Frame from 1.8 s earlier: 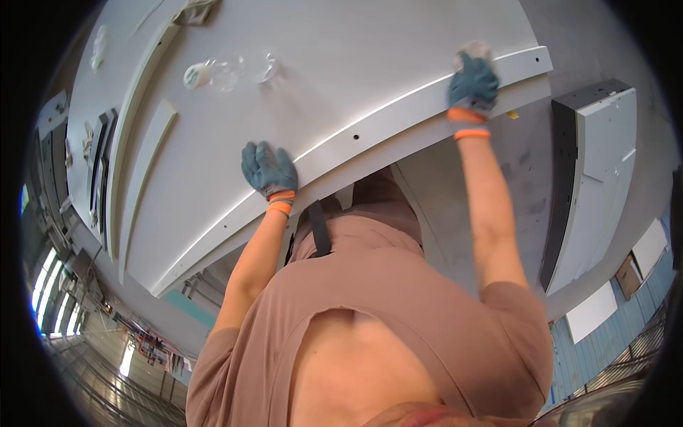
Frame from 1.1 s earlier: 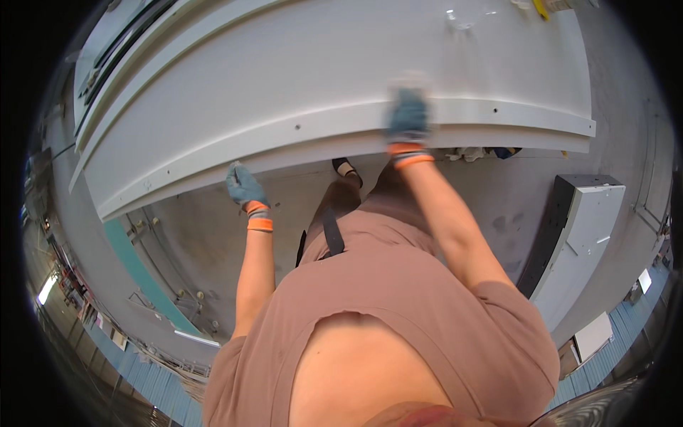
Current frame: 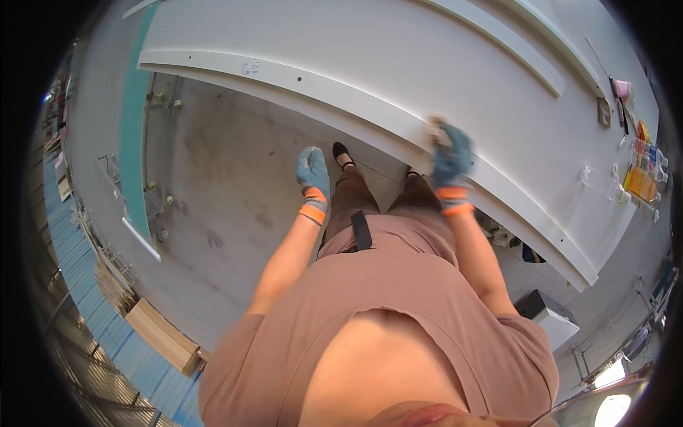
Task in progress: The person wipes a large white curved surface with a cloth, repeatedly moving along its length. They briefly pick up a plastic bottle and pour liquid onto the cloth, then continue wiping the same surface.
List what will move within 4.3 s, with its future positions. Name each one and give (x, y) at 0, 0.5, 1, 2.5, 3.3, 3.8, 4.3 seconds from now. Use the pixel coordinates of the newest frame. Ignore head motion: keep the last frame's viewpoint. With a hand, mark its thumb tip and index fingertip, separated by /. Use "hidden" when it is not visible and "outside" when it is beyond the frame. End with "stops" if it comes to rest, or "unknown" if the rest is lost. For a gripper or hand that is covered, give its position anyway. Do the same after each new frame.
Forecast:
off-white wiping cloth: (438, 130) (202, 126) (341, 63) (209, 51) (154, 47) (168, 56) (170, 58)
long white board with drilled holes: (393, 117) (393, 117) (393, 117) (393, 117) (393, 117) (393, 117) (163, 58)
left hand: (313, 152)/(313, 151) (253, 161)/(256, 163) (248, 146)/(252, 148) (184, 109)/(182, 113) (161, 125)/(164, 129) (152, 106)/(154, 109) (157, 55)/(159, 54)
right hand: (438, 138)/(436, 123) (203, 116)/(201, 111) (321, 71)/(322, 71) (206, 56)/(208, 50) (153, 50)/(153, 47) (168, 54)/(169, 49) (170, 55)/(173, 50)

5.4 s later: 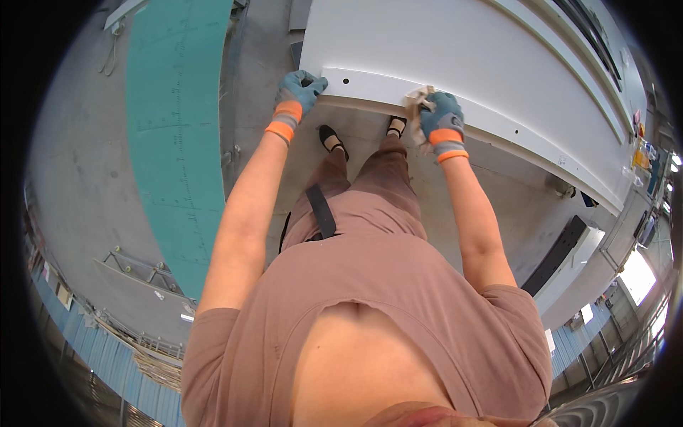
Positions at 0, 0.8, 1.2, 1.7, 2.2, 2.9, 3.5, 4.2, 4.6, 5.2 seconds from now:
off-white wiping cloth: (419, 106) (276, 131) (425, 156) (440, 79) (395, 111) (329, 164) (395, 85) (518, 178) (447, 122) (512, 217)
long white board with drilled holes: (495, 123) (490, 119) (506, 127) (550, 139) (549, 137) (512, 127) (499, 131) (481, 129) (481, 126) (467, 128)
left hand: (325, 81)/(316, 87) (252, 85)/(246, 80) (348, 100)/(350, 63) (336, 96)/(350, 43) (347, 84)/(363, 33) (339, 94)/(345, 52) (329, 103)/(332, 70) (300, 103)/(311, 75) (289, 81)/(309, 65) (271, 97)/(284, 92)
right hand: (422, 102)/(426, 97) (278, 117)/(274, 108) (435, 146)/(430, 131) (434, 104)/(429, 90) (307, 99)/(296, 89) (332, 170)/(324, 162) (373, 105)/(370, 93) (528, 174)/(528, 170) (426, 118)/(428, 118) (528, 211)/(531, 211)

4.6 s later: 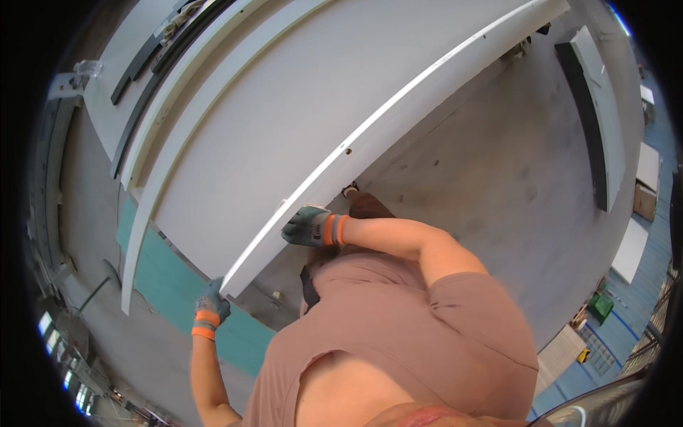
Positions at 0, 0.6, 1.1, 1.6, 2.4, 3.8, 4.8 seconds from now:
off-white wiping cloth: (312, 208) (486, 152) (434, 55) (358, 124) (232, 241) (320, 160) (470, 68)
long white board with drilled holes: (357, 146) (362, 149) (355, 146) (342, 156) (342, 156) (342, 156) (362, 139)
left hand: (222, 301)/(222, 279) (227, 311)/(232, 296) (232, 278)/(236, 266) (209, 282)/(202, 279) (248, 327)/(253, 322) (251, 312)/(252, 308) (235, 232)/(230, 231)
right hand: (294, 231)/(296, 229) (491, 129)/(495, 123) (434, 58)/(434, 47) (343, 139)/(342, 126) (217, 233)/(211, 230) (311, 168)/(308, 165) (465, 72)/(462, 71)

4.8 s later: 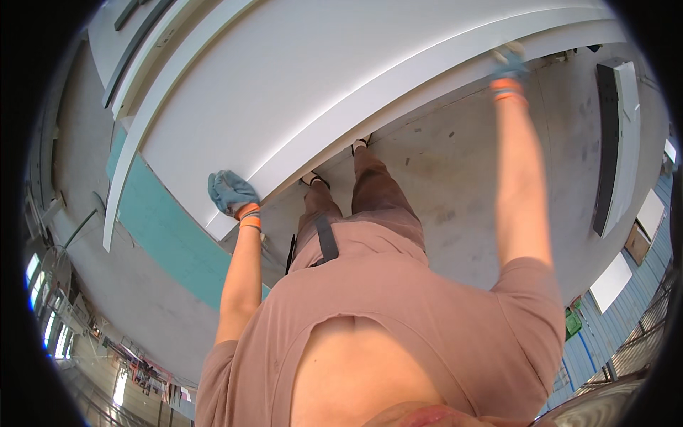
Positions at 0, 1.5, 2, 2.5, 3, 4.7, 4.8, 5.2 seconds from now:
off-white wiping cloth: (510, 50) (365, 139) (515, 61) (387, 57) (579, 40) (581, 74) (581, 70) (506, 7)
long white board with drilled holes: (379, 93) (368, 100) (379, 80) (405, 60) (430, 55) (471, 40) stops
left hand: (225, 173)/(220, 173) (290, 187)/(260, 161) (274, 194)/(246, 166) (275, 184)/(252, 160) (283, 157)/(262, 130) (406, 102)/(384, 70) (404, 103)/(382, 72) (398, 106)/(376, 77)
right hand: (504, 52)/(501, 51) (368, 148)/(362, 137) (509, 63)/(507, 65) (397, 85)/(389, 73) (580, 43)/(578, 41) (583, 66)/(583, 65) (584, 63)/(584, 60) (513, 18)/(507, 12)

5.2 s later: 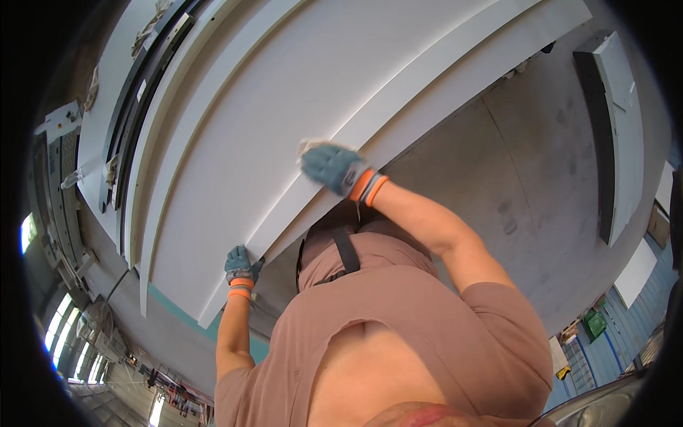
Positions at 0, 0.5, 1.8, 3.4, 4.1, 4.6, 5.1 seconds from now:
off-white wiping cloth: (309, 148) (457, 34) outside outside (557, 17) (438, 54) (523, 49)
long white board with drilled holes: (352, 137) (366, 136) (393, 124) (411, 112) (415, 102) (388, 125) (416, 98)
left hand: (262, 261)/(242, 246) (285, 235)/(262, 214) (313, 216)/(295, 191) (319, 208)/(301, 184) (310, 208)/(290, 186) (314, 218)/(292, 195) (414, 128)/(389, 97)
right hand: (321, 160)/(312, 154) (455, 38)/(448, 30) outside outside (551, 16)/(550, 9) (453, 67)/(444, 58) (524, 56)/(520, 40)

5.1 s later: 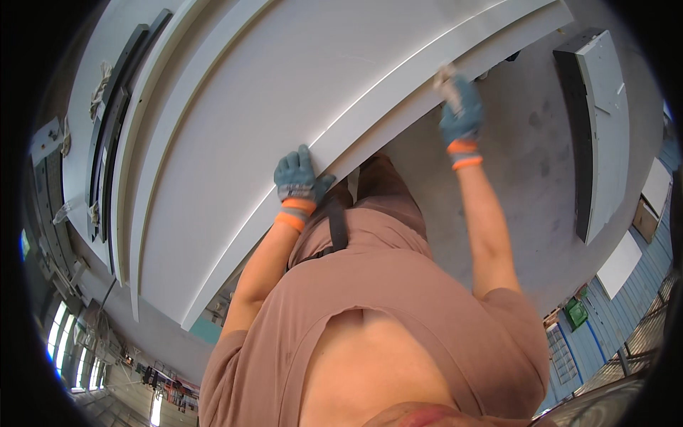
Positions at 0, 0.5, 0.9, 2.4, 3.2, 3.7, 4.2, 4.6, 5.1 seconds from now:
off-white wiping cloth: (448, 85) (343, 164) (381, 13) (530, 41) (541, 9) (474, 13) outside outside (547, 11)
long white board with drilled holes: (328, 147) (325, 131) (368, 107) (403, 97) (411, 86) (448, 60) (453, 54) (490, 31) (494, 29)
left hand: (326, 178)/(300, 151) (307, 175)/(282, 148) (314, 189)/(289, 158) (346, 165)/(323, 135) (361, 143)/(343, 113) (423, 93)/(409, 61) (411, 104)/(394, 72) (482, 51)/(472, 19) (488, 46)/(476, 18)
right hand: (449, 93)/(445, 75) (320, 190)/(309, 187) (379, 30)/(378, 19) (523, 52)/(529, 40) (543, 17)/(538, 6) (475, 26)/(474, 14) outside outside (553, 22)/(549, 12)

